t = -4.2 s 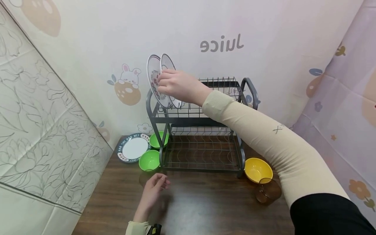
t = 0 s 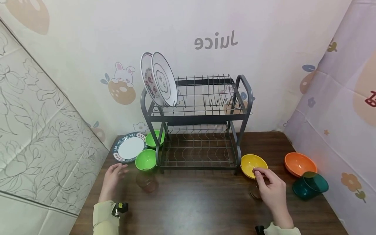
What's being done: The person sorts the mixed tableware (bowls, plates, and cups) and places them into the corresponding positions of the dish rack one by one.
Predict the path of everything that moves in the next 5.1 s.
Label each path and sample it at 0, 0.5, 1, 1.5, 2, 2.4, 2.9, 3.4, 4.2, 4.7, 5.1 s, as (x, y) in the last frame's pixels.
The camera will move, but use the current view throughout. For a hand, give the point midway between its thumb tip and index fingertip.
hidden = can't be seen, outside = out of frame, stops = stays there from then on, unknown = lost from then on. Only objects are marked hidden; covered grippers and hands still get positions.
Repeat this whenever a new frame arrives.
white plate with teal lettered rim: (130, 148) (130, 148) (130, 148) (130, 148) (130, 148) (131, 148) (130, 148) (129, 150) (124, 149) (117, 145) (116, 144)
left hand: (125, 165) (120, 166) (123, 163) (124, 161) (126, 162) (127, 161) (126, 163) (125, 164) (120, 164) (112, 160) (109, 160)
right hand: (262, 171) (242, 177) (229, 184) (227, 185) (231, 183) (250, 176) (261, 175) (244, 181) (228, 191) (229, 190) (237, 186)

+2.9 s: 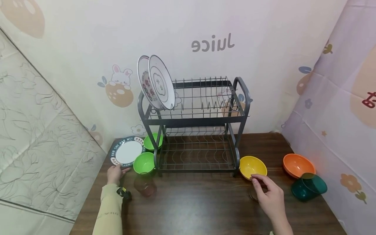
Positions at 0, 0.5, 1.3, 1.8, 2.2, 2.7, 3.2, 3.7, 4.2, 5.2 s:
white plate with teal lettered rim: (128, 151) (126, 153) (121, 153) (114, 148) (113, 148) (116, 153) (124, 163) (144, 174) (168, 181) (200, 194)
left hand: (123, 166) (122, 167) (118, 168) (110, 164) (106, 163) (102, 168) (104, 171) (123, 174) (150, 177) (181, 187)
right hand: (259, 177) (242, 183) (227, 194) (228, 193) (236, 189) (253, 184) (257, 183) (242, 187) (228, 192) (234, 183)

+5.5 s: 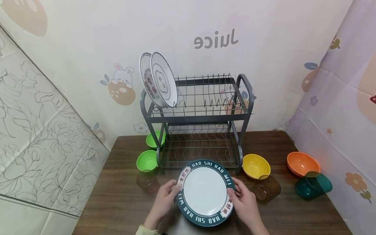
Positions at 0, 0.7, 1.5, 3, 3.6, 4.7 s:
white plate with teal lettered rim: (205, 192) (209, 192) (216, 178) (231, 127) (224, 98) (191, 83)
left hand: (187, 187) (192, 186) (195, 187) (181, 187) (198, 195) (182, 189)
right hand: (234, 183) (237, 186) (245, 173) (263, 112) (262, 78) (205, 66)

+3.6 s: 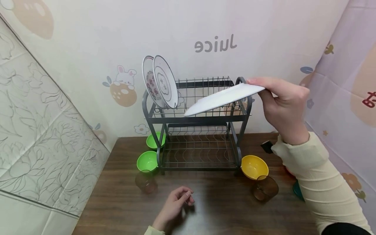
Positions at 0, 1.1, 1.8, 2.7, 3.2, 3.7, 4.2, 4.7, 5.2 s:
white plate with teal lettered rim: (224, 99) (192, 84) (187, 77) (181, 78) (176, 79) stops
left hand: (197, 195) (182, 188) (184, 188) (186, 190) (185, 190) (175, 185) (176, 186) (184, 189) (187, 190)
right hand: (259, 80) (205, 69) (189, 81) (184, 87) (179, 89) (177, 91) (175, 92) (178, 128) (192, 157)

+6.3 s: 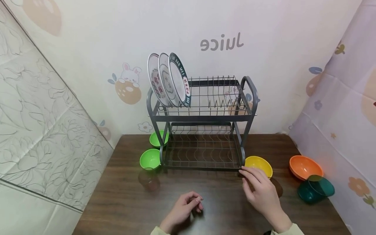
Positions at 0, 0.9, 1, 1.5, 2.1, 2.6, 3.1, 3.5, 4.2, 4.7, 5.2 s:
translucent brown cup: (275, 189) (275, 189) (275, 189) (265, 189) (252, 187) (231, 186) (217, 185) (210, 189) (204, 186) (200, 184) (193, 173)
left hand: (207, 201) (180, 184) (178, 183) (185, 186) (196, 192) (210, 196) (213, 194) (215, 193) (207, 188) (201, 182) (198, 170)
right hand: (247, 177) (267, 190) (266, 191) (266, 192) (261, 192) (244, 189) (227, 191) (223, 192) (225, 193) (222, 198) (222, 195)

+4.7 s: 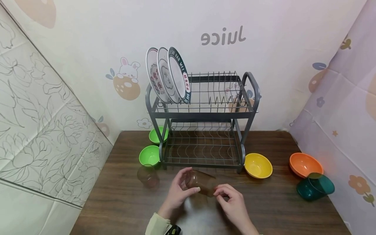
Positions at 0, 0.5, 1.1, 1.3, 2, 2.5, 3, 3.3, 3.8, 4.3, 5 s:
translucent brown cup: (200, 183) (192, 171) (187, 153) (187, 146) (184, 129) (184, 125) (184, 123) stops
left hand: (201, 180) (197, 167) (194, 149) (193, 143) (194, 126) (192, 121) (192, 120) stops
right hand: (222, 196) (222, 193) (233, 185) (239, 182) (261, 178) (261, 181) (236, 189) (227, 194) (220, 199) (224, 197) (251, 185)

